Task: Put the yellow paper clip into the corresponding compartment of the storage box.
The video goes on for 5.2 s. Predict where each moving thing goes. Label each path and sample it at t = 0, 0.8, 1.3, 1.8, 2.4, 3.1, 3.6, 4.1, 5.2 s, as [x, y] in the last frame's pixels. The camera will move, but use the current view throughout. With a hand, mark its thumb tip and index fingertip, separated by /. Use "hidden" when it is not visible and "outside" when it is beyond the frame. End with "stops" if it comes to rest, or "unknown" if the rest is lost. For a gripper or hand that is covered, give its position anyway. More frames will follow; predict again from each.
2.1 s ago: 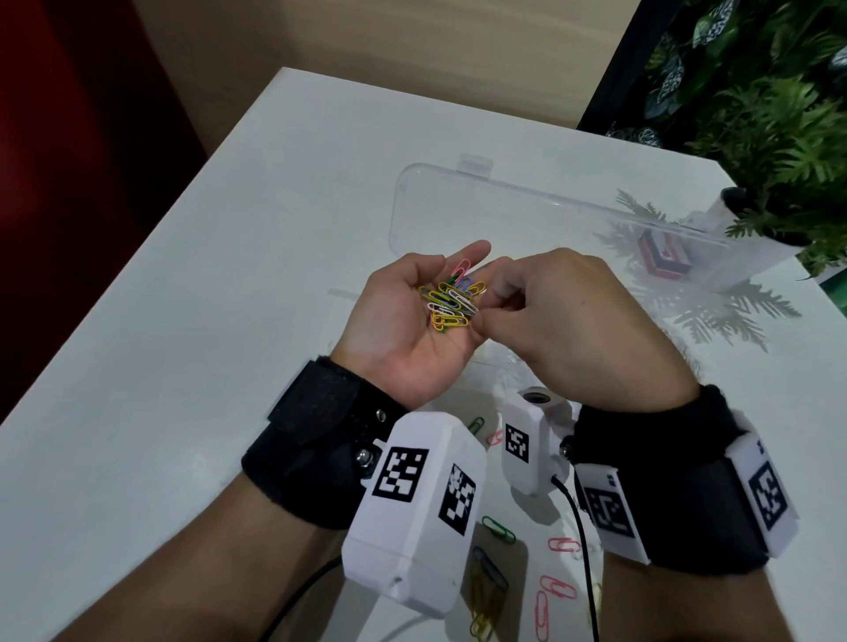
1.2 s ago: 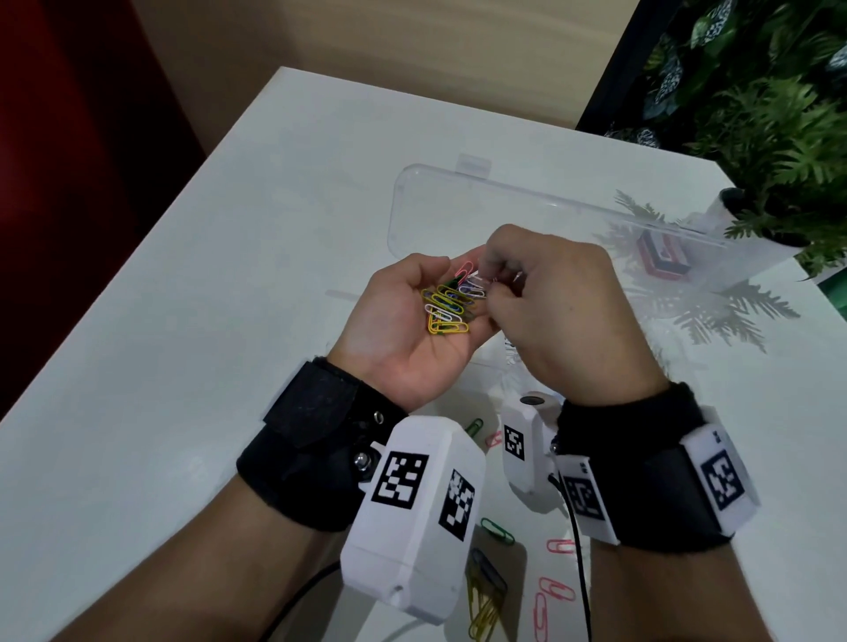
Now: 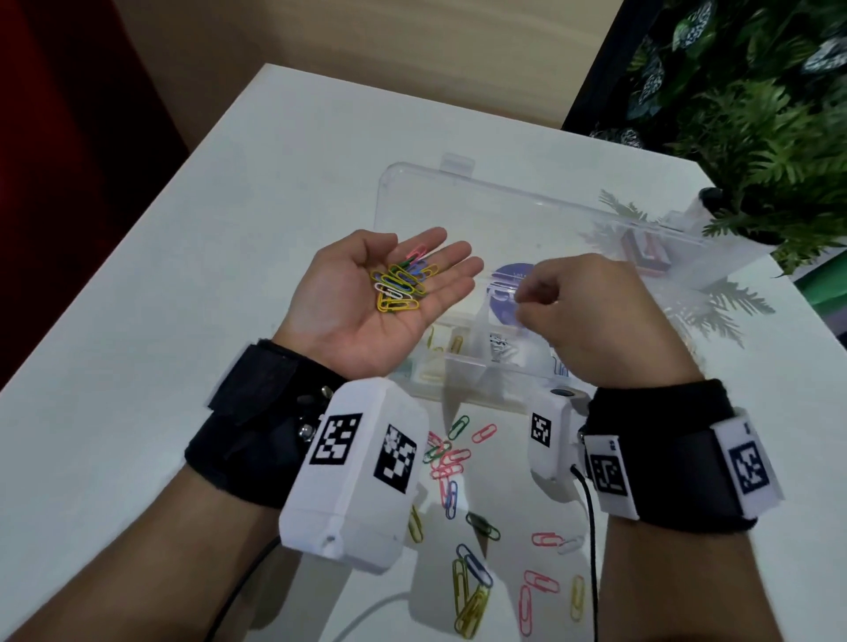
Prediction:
handful of coloured paper clips: [400, 286] [460, 326] [460, 332] [480, 319] [423, 279] [456, 309] [445, 303] [437, 294] [421, 294]
pink paper clip: [416, 253] hidden hidden [514, 275] [641, 334] hidden hidden hidden hidden
left hand: [409, 241]/[462, 236] [475, 278]/[513, 266] [490, 296]/[543, 292] [512, 277]/[556, 270] [405, 223]/[481, 223] [431, 259]/[503, 256] [417, 255]/[487, 251] [409, 249]/[481, 248] [405, 235]/[485, 246]
right hand: [521, 298]/[518, 308] [490, 293]/[484, 291] [492, 297]/[484, 300] [527, 278]/[518, 265] [660, 327]/[643, 330] [481, 289]/[474, 294] [480, 301]/[458, 301] [473, 296]/[465, 296] [456, 273]/[451, 272]

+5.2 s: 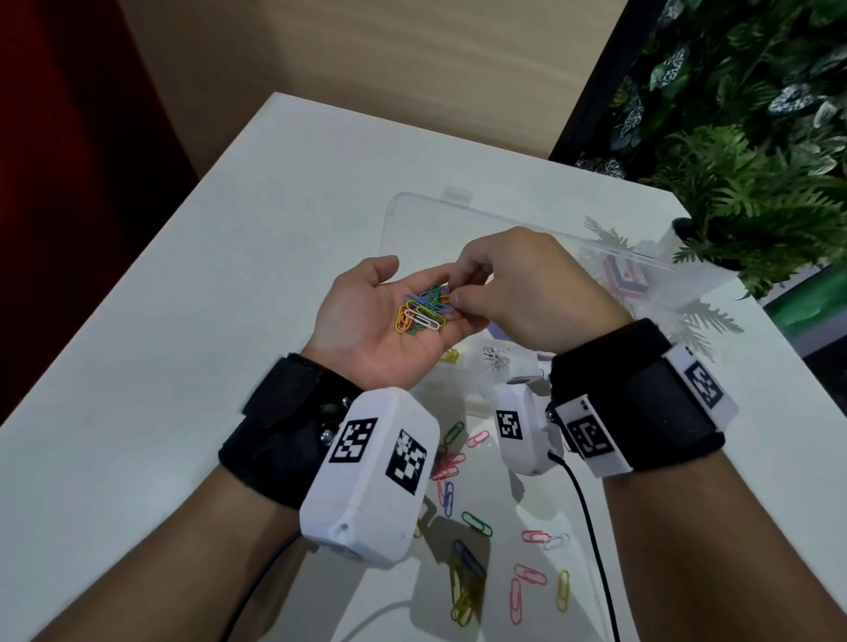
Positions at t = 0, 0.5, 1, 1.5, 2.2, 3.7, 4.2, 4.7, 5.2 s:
handful of coloured paper clips: [422, 311] [420, 311] [420, 313] [421, 312] [408, 299] [392, 287] [386, 284] [394, 285] [399, 285]
yellow paper clip: hidden hidden hidden hidden [445, 279] [444, 308] hidden hidden hidden
left hand: [409, 259]/[480, 269] [406, 262]/[471, 270] [406, 260]/[471, 268] [404, 263]/[470, 267] [388, 251]/[451, 254] [352, 243]/[423, 241] [352, 233]/[424, 232] [364, 236]/[432, 240] [370, 232]/[447, 239]
right hand: [454, 292]/[449, 292] [450, 288]/[451, 281] [435, 317]/[433, 319] [442, 313]/[435, 324] [458, 287]/[458, 289] [469, 290]/[453, 299] [400, 278]/[397, 280] [417, 269]/[427, 275] [429, 261]/[431, 259]

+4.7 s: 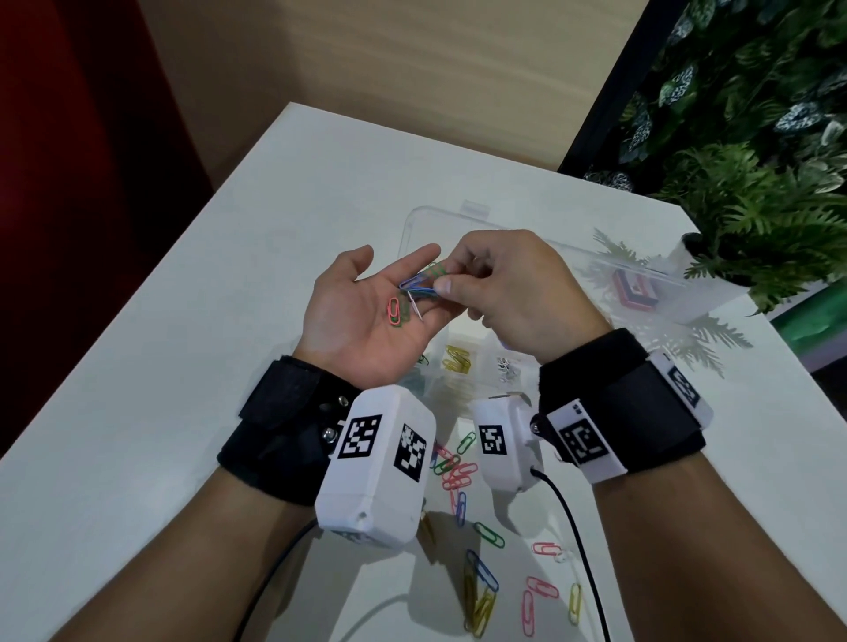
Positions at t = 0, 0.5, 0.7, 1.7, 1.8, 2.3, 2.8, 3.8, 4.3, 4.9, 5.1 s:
handful of coloured paper clips: [412, 295] [417, 296] [415, 296] [351, 263] [334, 257] [334, 281] [314, 289] [348, 295] [432, 310] [453, 349] [454, 350]
green paper clip: [434, 273] [442, 266] [436, 288] [445, 271] [428, 291] hidden hidden hidden hidden hidden hidden
yellow paper clip: hidden hidden hidden hidden hidden hidden hidden [425, 297] [498, 309] hidden hidden
blue paper clips: [417, 287] [425, 286] [421, 282] [361, 250] [343, 245] [342, 271] [320, 279] [355, 284] [441, 299] [463, 337] [468, 336]
white paper clip: [414, 306] [421, 308] [420, 308] [354, 275] [337, 269] [339, 292] [319, 299] [353, 302] [435, 322] [467, 352] [470, 351]
green paper clip: hidden [410, 309] [410, 309] [343, 280] [325, 274] [328, 297] [309, 306] [342, 310] [422, 327] [451, 356] [454, 354]
pink paper clip: [394, 310] [399, 312] [399, 312] [331, 283] [314, 277] [317, 300] [299, 308] [333, 314] [410, 327] [440, 354] [441, 353]
left hand: [384, 247]/[449, 252] [390, 244]/[465, 251] [387, 245]/[467, 256] [333, 219]/[392, 219] [313, 213]/[374, 213] [314, 242]/[367, 238] [292, 253]/[343, 245] [330, 255]/[380, 249] [425, 261]/[479, 265] [447, 286]/[504, 310] [450, 283]/[507, 309]
right hand: [435, 280]/[445, 286] [447, 273]/[449, 271] [439, 289]/[437, 287] [449, 281]/[451, 286] [435, 299]/[436, 303] [409, 337]/[404, 360] [412, 335]/[410, 348] [433, 299]/[431, 301] [487, 319]/[491, 326] [468, 336]/[458, 329] [480, 328]/[470, 330]

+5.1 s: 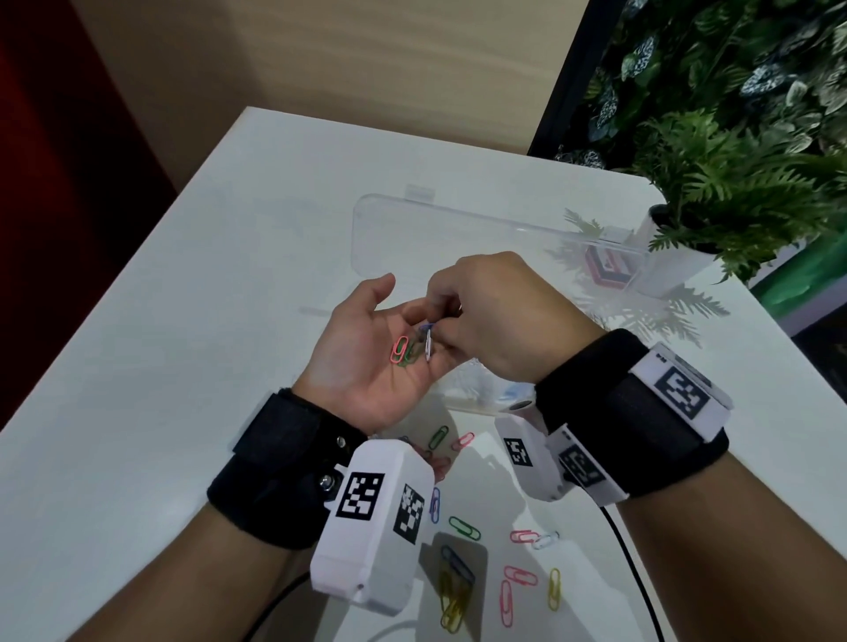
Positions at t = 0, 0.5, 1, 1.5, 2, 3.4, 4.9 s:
handful of coloured paper clips: [413, 344] [419, 351] [393, 334] [395, 338] [369, 326] hidden hidden
blue paper clips: [426, 328] [446, 323] hidden hidden hidden hidden hidden
white paper clip: [429, 344] [436, 349] [408, 330] [414, 335] [473, 292] hidden hidden
green paper clip: [413, 348] [420, 352] [393, 335] [399, 340] [375, 326] hidden [453, 314]
pink paper clip: [400, 348] [406, 351] [378, 335] [386, 337] [361, 324] [373, 317] [331, 284]
left hand: [403, 276]/[462, 297] [411, 278]/[476, 299] [382, 265]/[444, 279] [371, 268]/[439, 283] [355, 257]/[420, 267] [352, 269]/[417, 277] [314, 244]/[364, 232]
right hand: [437, 319]/[428, 322] [452, 317]/[440, 316] [546, 325]/[522, 333] [407, 345]/[395, 332] [497, 294]/[484, 309] [376, 322]/[388, 319] [471, 318]/[464, 312]

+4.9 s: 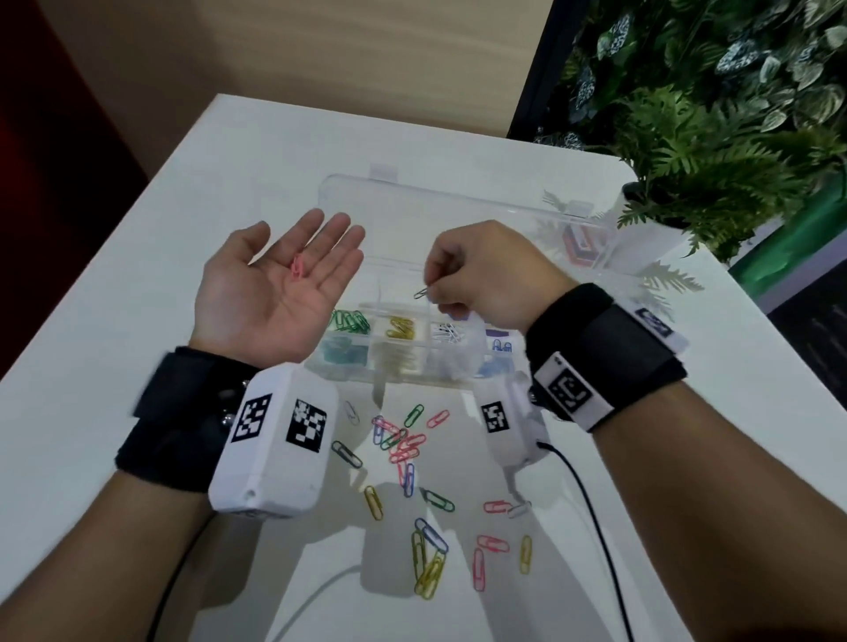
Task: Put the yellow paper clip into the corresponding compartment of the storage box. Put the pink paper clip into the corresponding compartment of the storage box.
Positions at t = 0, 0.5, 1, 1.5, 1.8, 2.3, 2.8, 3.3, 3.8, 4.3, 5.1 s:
pink paper clip: [298, 266] [301, 266] [428, 286] hidden hidden hidden hidden hidden hidden hidden hidden
pile of coloured paper clips: [426, 492] [426, 492] [426, 492] [426, 492] [426, 492] [426, 515] [453, 534] [460, 535] [457, 514] [449, 497] [434, 515]
left hand: [279, 226]/[329, 213] [275, 225]/[333, 216] [371, 243]/[442, 262] [375, 241]/[416, 242] [384, 330]/[392, 319] [360, 446]/[376, 430] [430, 566]/[413, 494] [432, 578]/[444, 496] [432, 558]/[419, 487] [403, 488]/[408, 403] [411, 461]/[405, 405]
right hand: [440, 296]/[432, 290] [371, 249]/[363, 247] [437, 294]/[426, 289] [564, 325]/[560, 327] [487, 408]/[482, 384] [438, 448]/[414, 429] [488, 537]/[471, 467] [500, 565]/[490, 517] [506, 565]/[491, 510] [456, 553]/[406, 434] [418, 490]/[413, 476]

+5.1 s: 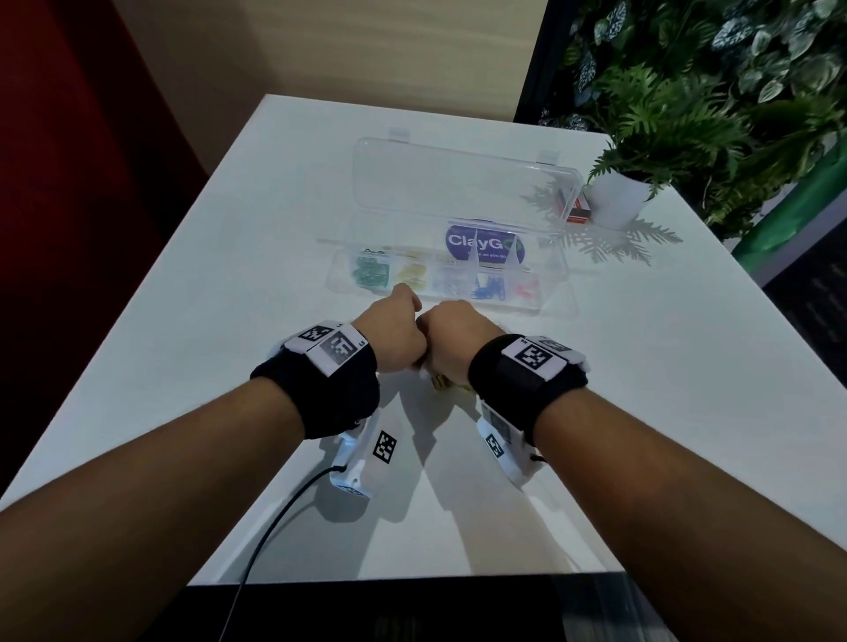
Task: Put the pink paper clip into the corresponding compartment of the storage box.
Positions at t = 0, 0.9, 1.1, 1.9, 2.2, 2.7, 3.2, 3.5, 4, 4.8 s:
pile of coloured paper clips: [434, 371] hidden hidden [385, 219] [347, 226] [323, 260] [352, 292] [361, 302] [372, 307] [396, 312]
left hand: [419, 344]/[416, 310] [401, 312]/[406, 294] [399, 276]/[409, 280] [384, 200]/[419, 186] [353, 210]/[371, 196] [324, 235]/[354, 224] [355, 266]/[385, 259] [362, 272]/[394, 268] [369, 275]/[402, 273] [401, 283]/[431, 279]
right hand: [424, 363]/[421, 358] [449, 329]/[438, 332] [446, 304]/[441, 298] [429, 188]/[424, 182] [410, 267]/[403, 258] [387, 288]/[384, 295] [403, 289]/[402, 273] [432, 395]/[422, 340] [422, 353]/[427, 341] [405, 281]/[400, 277]

